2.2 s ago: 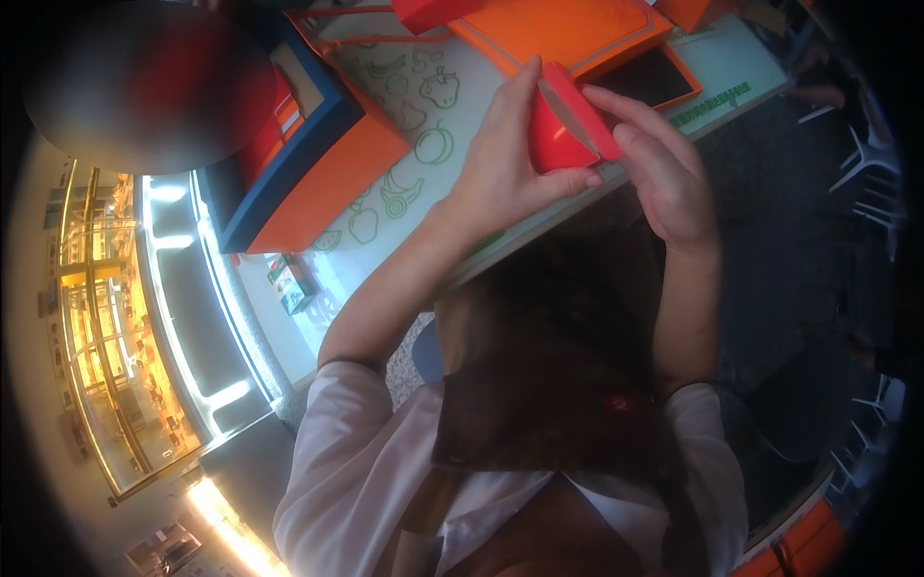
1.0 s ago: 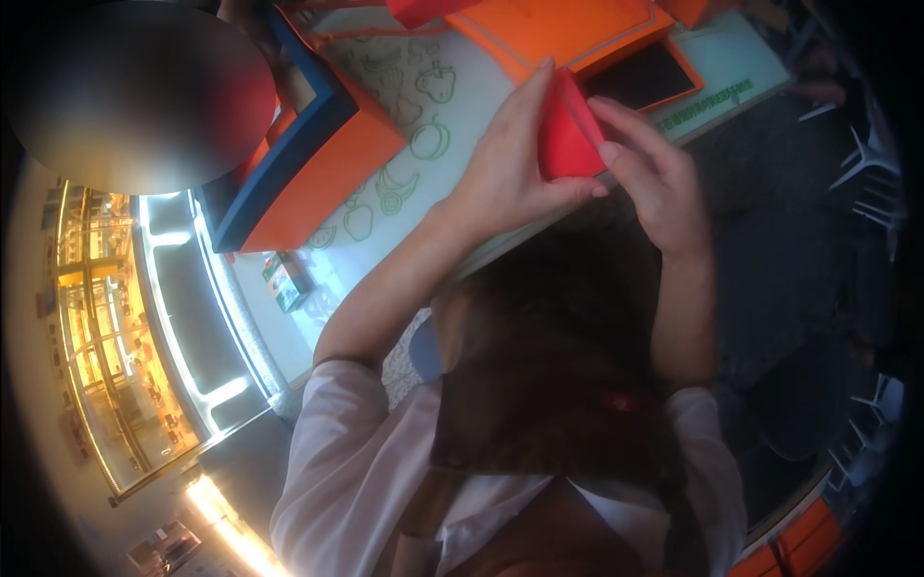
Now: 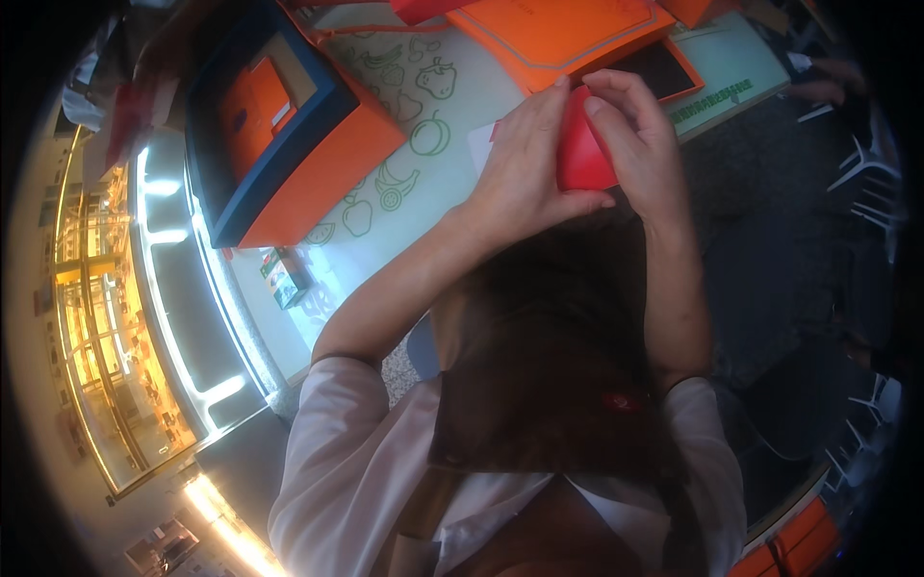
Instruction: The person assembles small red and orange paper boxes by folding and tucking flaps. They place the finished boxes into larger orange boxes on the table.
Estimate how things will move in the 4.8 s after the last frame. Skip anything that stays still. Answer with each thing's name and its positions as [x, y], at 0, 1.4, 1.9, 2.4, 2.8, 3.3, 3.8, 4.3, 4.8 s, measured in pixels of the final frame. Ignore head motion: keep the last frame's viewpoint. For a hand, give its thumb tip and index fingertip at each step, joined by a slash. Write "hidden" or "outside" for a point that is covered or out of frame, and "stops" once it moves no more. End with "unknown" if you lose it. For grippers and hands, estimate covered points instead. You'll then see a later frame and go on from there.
small red paper box: [583, 146] [600, 179] [596, 182] [581, 153] [580, 164] [581, 97] outside stops
left hand: [602, 206]/[561, 81] [607, 183]/[578, 79] [602, 164]/[571, 77] [564, 123]/[539, 48] [554, 116]/[559, 79] [522, 78]/[495, 42] [546, 89]/[522, 50] [106, 297]/[54, 215] [82, 295]/[64, 304]
right hand: [596, 100]/[588, 84] [618, 150]/[604, 89] [618, 149]/[607, 100] [633, 162]/[642, 107] [634, 156]/[636, 101] [635, 138]/[634, 86] outside [675, 94]/[658, 79] [535, 179]/[526, 180]

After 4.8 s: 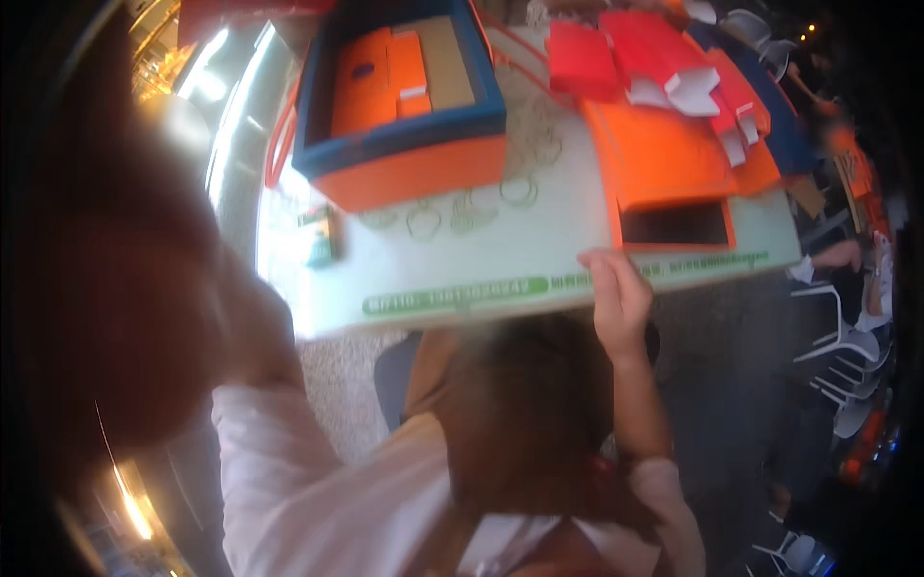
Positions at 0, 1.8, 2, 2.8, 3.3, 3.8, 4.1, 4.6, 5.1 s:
small orange paper box: hidden outside outside [728, 198] [705, 206] [733, 223] [715, 251] [708, 252] [696, 223]
left hand: [188, 81]/[163, 68] [290, 35]/[288, 31] [369, 10]/[381, 1] [678, 203]/[670, 136] [687, 279]/[686, 171] [686, 285]/[698, 180] [670, 193]/[677, 168] [677, 278]/[680, 223] [668, 215]/[667, 185]
right hand: [596, 269]/[587, 265] [553, 267]/[554, 261] [599, 265]/[593, 261] [715, 245]/[740, 224] [649, 237]/[715, 202] [668, 252]/[708, 207] [690, 290]/[710, 239] [690, 292]/[709, 225] [706, 285]/[721, 232]

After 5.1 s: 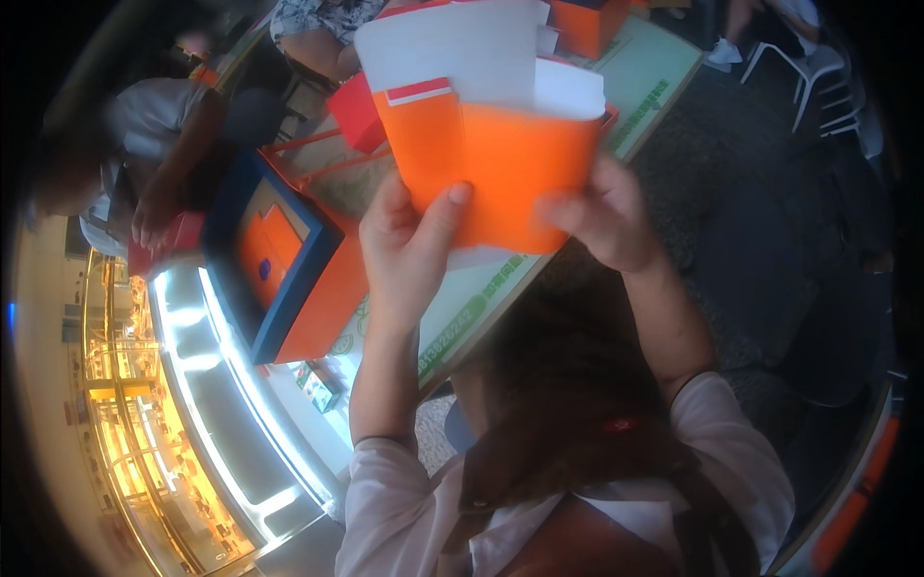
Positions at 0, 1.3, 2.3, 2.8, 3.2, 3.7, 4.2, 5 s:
small orange paper box: [494, 166] [485, 168] [499, 210] [509, 236] [515, 240] [523, 259] [528, 266] [545, 313]
left hand: [463, 190]/[451, 162] [417, 163]/[429, 146] [475, 222]/[425, 155] [452, 228]/[380, 159] [455, 231]/[428, 184] [473, 230]/[456, 222] [501, 226]/[472, 231] [504, 222]/[506, 195]
right hand: [550, 207]/[527, 144] [533, 177]/[521, 136] [550, 193]/[548, 108] [539, 215]/[540, 120] [543, 206]/[531, 142] [548, 191]/[554, 188] [564, 179]/[581, 201] [555, 198]/[557, 186]

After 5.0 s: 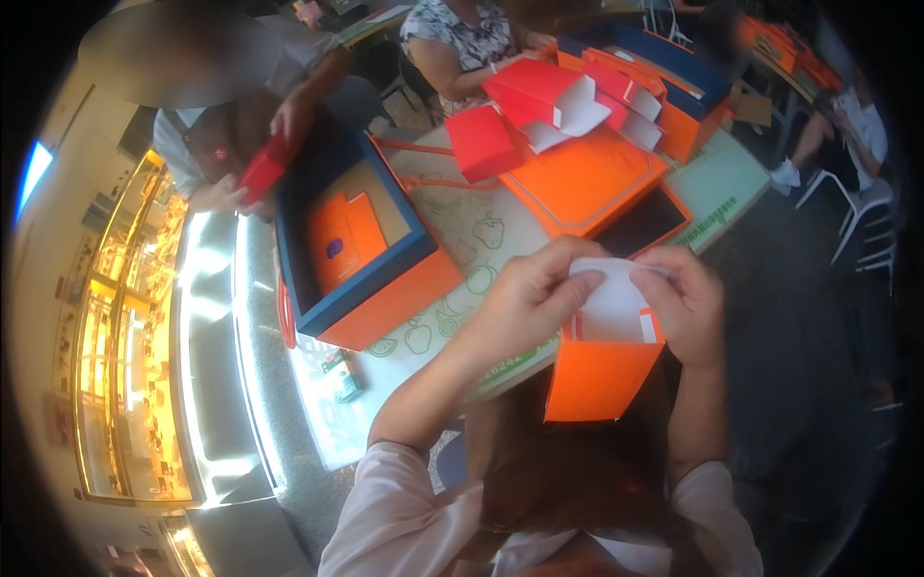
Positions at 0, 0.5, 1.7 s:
small orange paper box: [602, 368] [587, 365] [608, 306]
left hand: [592, 283]/[599, 261] [583, 283]/[607, 278] [600, 271]/[591, 227]
right hand: [637, 275]/[641, 266] [647, 277]/[630, 282] [673, 234]/[664, 223]

